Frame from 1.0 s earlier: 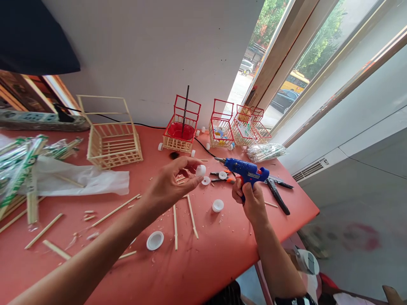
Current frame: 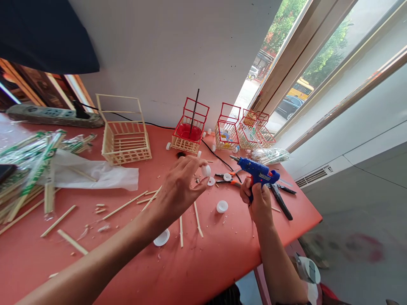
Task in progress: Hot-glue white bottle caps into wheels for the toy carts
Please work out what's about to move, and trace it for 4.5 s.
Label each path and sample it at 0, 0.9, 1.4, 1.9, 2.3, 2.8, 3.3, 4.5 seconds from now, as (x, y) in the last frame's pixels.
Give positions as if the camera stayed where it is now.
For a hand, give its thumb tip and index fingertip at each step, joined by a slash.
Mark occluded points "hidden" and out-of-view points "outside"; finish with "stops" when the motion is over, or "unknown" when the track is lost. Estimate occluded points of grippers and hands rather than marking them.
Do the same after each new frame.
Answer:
small white bottle cap: (207, 171) (187, 172) (186, 170) (175, 163) (178, 165) stops
left hand: (206, 174)/(208, 170) (189, 175)/(190, 172) (190, 172)/(189, 168) (179, 165)/(177, 160) (180, 167)/(178, 163) stops

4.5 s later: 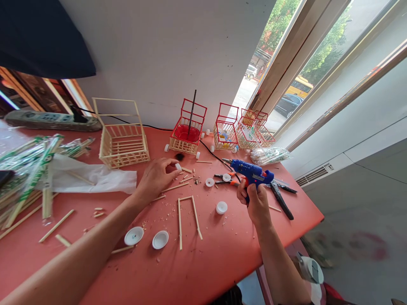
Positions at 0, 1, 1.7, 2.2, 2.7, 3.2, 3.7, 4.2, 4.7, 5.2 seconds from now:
small white bottle cap: (178, 167) (178, 158) (193, 157) stops
left hand: (180, 170)/(179, 163) (178, 161)/(176, 156) (193, 160)/(190, 159) stops

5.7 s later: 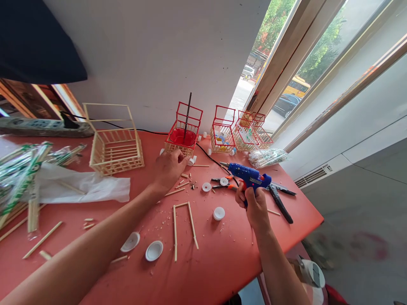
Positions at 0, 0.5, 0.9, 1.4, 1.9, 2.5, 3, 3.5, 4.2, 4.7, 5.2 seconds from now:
blue hot glue gun: (249, 176) (251, 176) (251, 177) (227, 190) stops
small white bottle cap: (206, 187) (207, 187) (203, 176) (184, 186) stops
left hand: (189, 157)/(184, 163) (206, 189)/(210, 185) (205, 179)/(207, 176) (188, 192)/(189, 179) stops
right hand: (247, 183)/(243, 197) (250, 184)/(248, 199) (248, 185)/(245, 200) (226, 198)/(227, 208) (224, 199)/(229, 211) (222, 200)/(229, 212) (221, 201)/(229, 213) (221, 201)/(229, 213) (222, 201)/(227, 213) stops

